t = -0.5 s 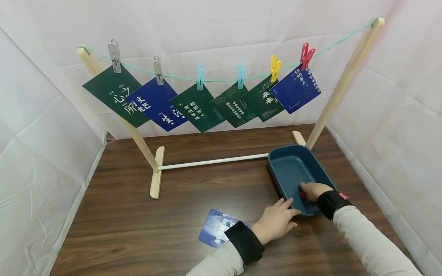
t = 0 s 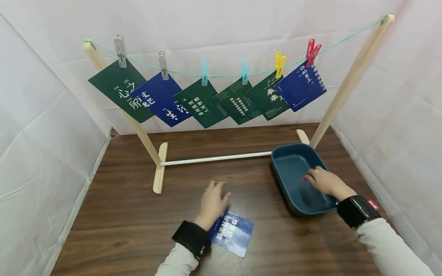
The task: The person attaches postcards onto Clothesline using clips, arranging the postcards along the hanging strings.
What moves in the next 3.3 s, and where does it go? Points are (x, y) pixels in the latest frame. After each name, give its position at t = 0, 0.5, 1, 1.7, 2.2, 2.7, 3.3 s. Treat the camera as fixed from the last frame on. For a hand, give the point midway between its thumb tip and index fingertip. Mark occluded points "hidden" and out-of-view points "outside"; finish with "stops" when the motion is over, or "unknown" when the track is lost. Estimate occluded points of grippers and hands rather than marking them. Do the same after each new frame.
blue postcard with two central lines of text: (231, 233) (230, 231) (233, 234) (252, 188) (278, 157) (313, 129) (348, 93)
red clothespin: (306, 179) (277, 173) (274, 183) (280, 185) (287, 180) (298, 160) (367, 43)
left hand: (231, 186) (221, 209) (230, 220) (240, 185) (261, 146) (295, 121) (315, 89)
right hand: (304, 177) (277, 172) (272, 179) (279, 184) (286, 174) (295, 157) (362, 40)

